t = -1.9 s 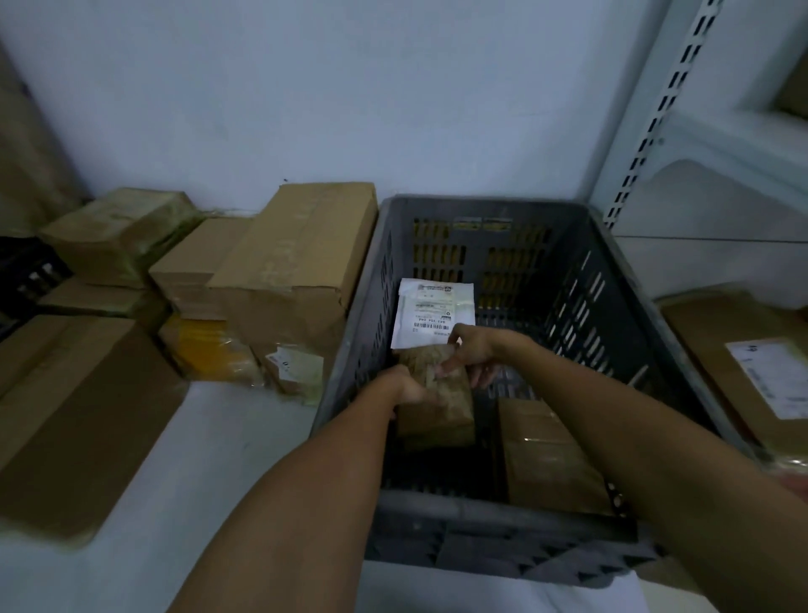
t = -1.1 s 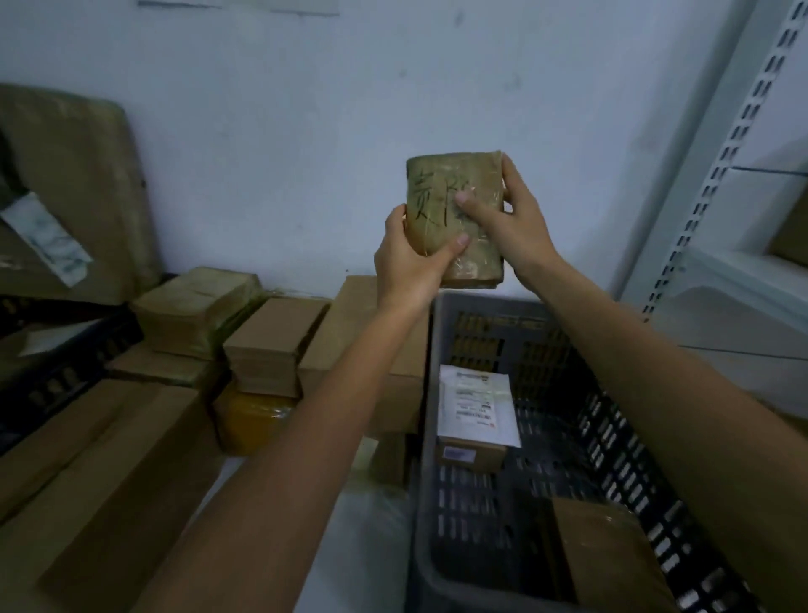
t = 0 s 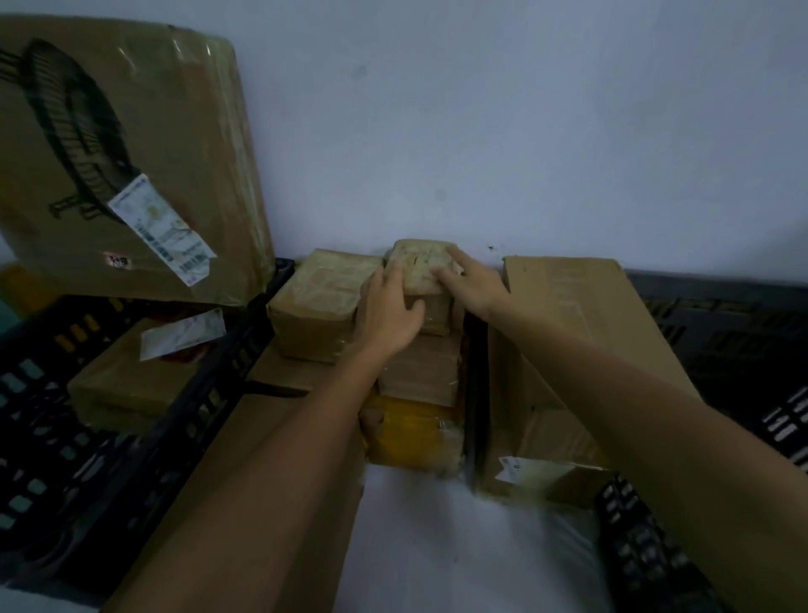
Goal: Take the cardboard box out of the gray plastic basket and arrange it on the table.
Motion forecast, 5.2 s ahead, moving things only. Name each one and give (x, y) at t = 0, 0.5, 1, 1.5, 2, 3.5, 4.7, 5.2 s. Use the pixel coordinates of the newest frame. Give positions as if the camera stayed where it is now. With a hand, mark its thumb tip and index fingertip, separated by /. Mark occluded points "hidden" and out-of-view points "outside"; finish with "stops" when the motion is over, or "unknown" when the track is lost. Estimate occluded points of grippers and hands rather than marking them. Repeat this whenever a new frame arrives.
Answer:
medium taped brown box: outside outside outside outside outside (252, 507) hidden hidden
left hand: (420, 297)/(398, 253) (566, 277)/(560, 230) outside outside outside (300, 412)/(276, 351) (686, 455)/(657, 418) (676, 477)/(659, 429)
right hand: (433, 263)/(449, 243) (592, 257)/(612, 205) outside outside outside (338, 325)/(378, 260) (735, 428)/(736, 410) (696, 447)/(692, 403)

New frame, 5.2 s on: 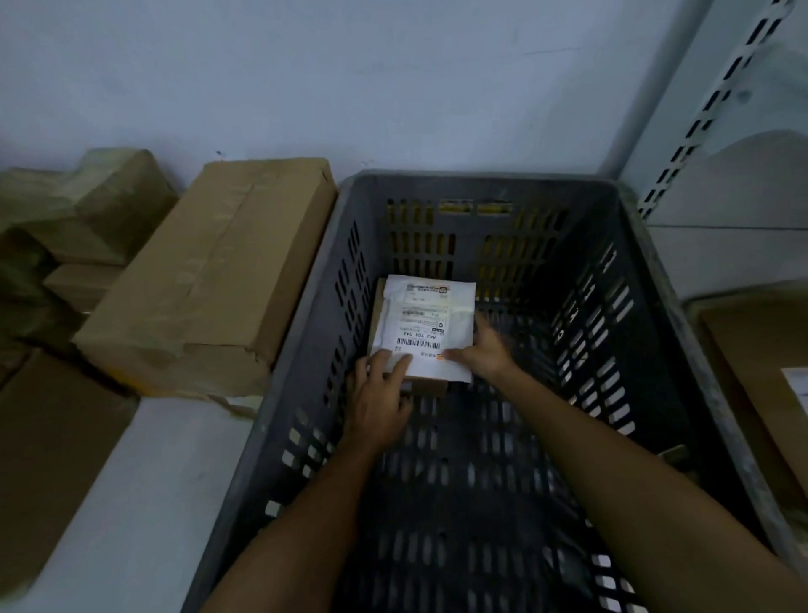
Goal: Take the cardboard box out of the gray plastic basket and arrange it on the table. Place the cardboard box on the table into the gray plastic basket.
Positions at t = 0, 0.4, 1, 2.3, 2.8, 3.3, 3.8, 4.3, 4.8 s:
white mailer envelope: (425, 327) (477, 297) (497, 347) (492, 354) stops
left hand: (406, 390)/(404, 344) (403, 403)/(403, 357) (427, 405)/(422, 351) (394, 281)/(387, 252) outside outside outside outside outside
right hand: (442, 359)/(462, 315) (519, 330)/(531, 272) (513, 374)/(534, 328) (446, 243)/(468, 174) outside outside outside outside outside

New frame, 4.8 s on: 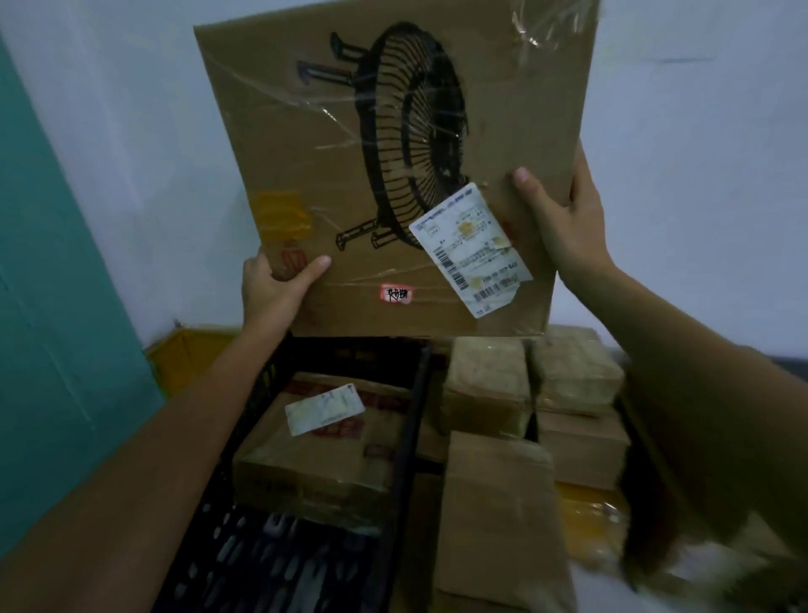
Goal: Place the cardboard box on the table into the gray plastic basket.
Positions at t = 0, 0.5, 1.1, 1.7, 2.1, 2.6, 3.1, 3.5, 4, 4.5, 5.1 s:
small brown box with white label: (804, 524) (804, 524) (804, 524) (804, 524) (804, 524) (804, 524) outside outside outside stops
large flat box with fan drawing: (407, 171) outside outside outside outside (801, 241) (702, 259) (716, 289) (716, 302) (676, 308) (732, 289)
left hand: (325, 251)/(296, 251) outside outside outside outside outside outside/(767, 340) outside/(783, 330) outside/(783, 328) (793, 327)/(687, 320) outside/(795, 328)
right hand: (512, 169)/(555, 133) outside outside outside outside outside outside outside outside outside outside

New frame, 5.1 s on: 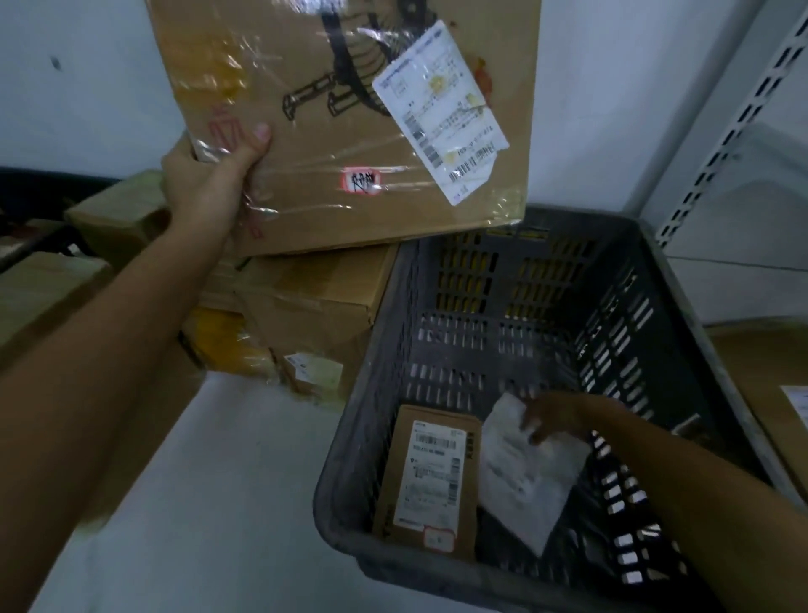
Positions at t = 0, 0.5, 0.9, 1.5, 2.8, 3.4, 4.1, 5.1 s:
large flat box with fan drawing: (353, 107) (414, 82) (512, 66) (555, 267) (526, 297) (514, 293) (525, 255) (515, 261)
left hand: (266, 122)/(236, 122) (311, 133)/(279, 130) (391, 115)/(357, 123) (484, 223)/(442, 234) (474, 329)/(457, 245) (461, 336)/(462, 256) (466, 316)/(453, 280) (486, 435)/(460, 395)
right hand: (530, 441)/(523, 417) (539, 440)/(532, 433) (760, 131)/(660, 147) (677, 230)/(658, 240) (618, 306)/(664, 217) (597, 281)/(641, 176) (623, 252)/(655, 205) (613, 246)/(631, 204)

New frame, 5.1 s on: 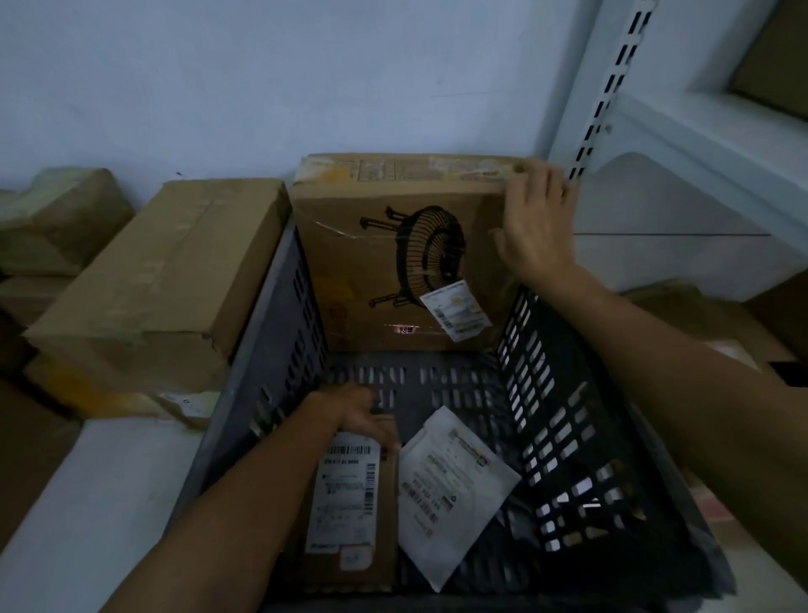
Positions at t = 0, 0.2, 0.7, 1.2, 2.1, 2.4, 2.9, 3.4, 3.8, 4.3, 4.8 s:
white mailer envelope: (451, 493) (451, 493) (456, 493) (454, 365) (365, 391) (353, 407) stops
small brown box with white label: (346, 502) (355, 498) (377, 436) (354, 387) (356, 455) stops
long cardboard box with red-marked label: (167, 281) (167, 281) (167, 281) (167, 281) (167, 281) (167, 281) (156, 287) outside outside outside outside
left hand: (403, 446)/(380, 403) (394, 427)/(369, 431) (404, 412)/(373, 363) (374, 438)/(389, 380) (364, 433)/(347, 386) (277, 324)/(284, 283) (102, 358)/(68, 281) outside outside outside outside
right hand: (505, 231)/(516, 186) (428, 301)/(425, 276) (454, 450)/(459, 414) (429, 312)/(413, 306) (394, 375)/(399, 335) (320, 246)/(321, 212) (94, 324)/(156, 263) outside outside outside outside/(16, 36)

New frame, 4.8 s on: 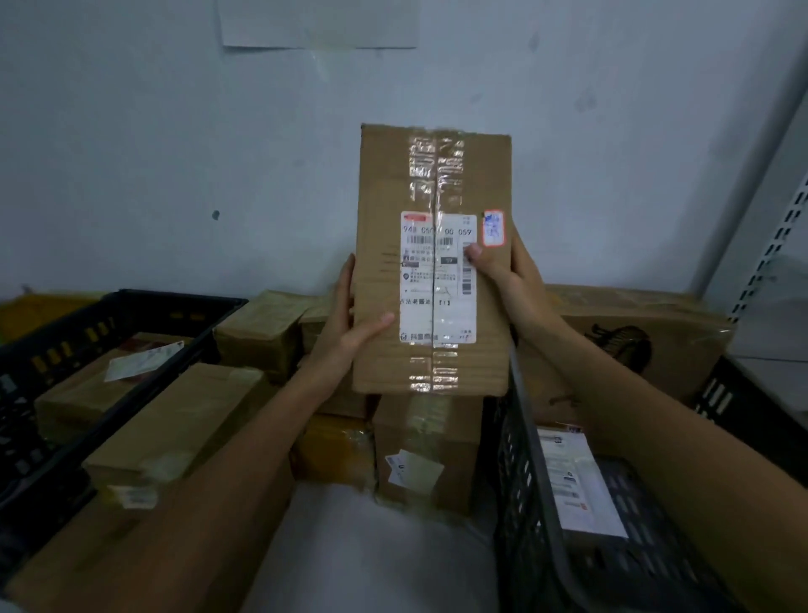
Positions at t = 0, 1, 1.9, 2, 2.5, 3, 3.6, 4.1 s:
white mailer envelope: (578, 480) (578, 480) (578, 480) (588, 450) (580, 484) (584, 475) (603, 458) (701, 470)
long cardboard box with red-marked label: (434, 260) outside (760, 532) (741, 531) (738, 532) (742, 524) (770, 548) (770, 548)
left hand: (404, 311)/(361, 258) (724, 447)/(664, 357) (693, 607)/(645, 481) (640, 571)/(599, 482) (591, 586)/(560, 481) (595, 562)/(604, 540) (628, 521)/(601, 496) (743, 572)/(737, 511)
right hand: (464, 250)/(473, 228) (767, 398)/(799, 337) (676, 496)/(672, 442) (676, 510)/(660, 452) (672, 516)/(662, 470) (668, 506)/(665, 459) (679, 492)/(678, 487) (688, 432)/(650, 405)

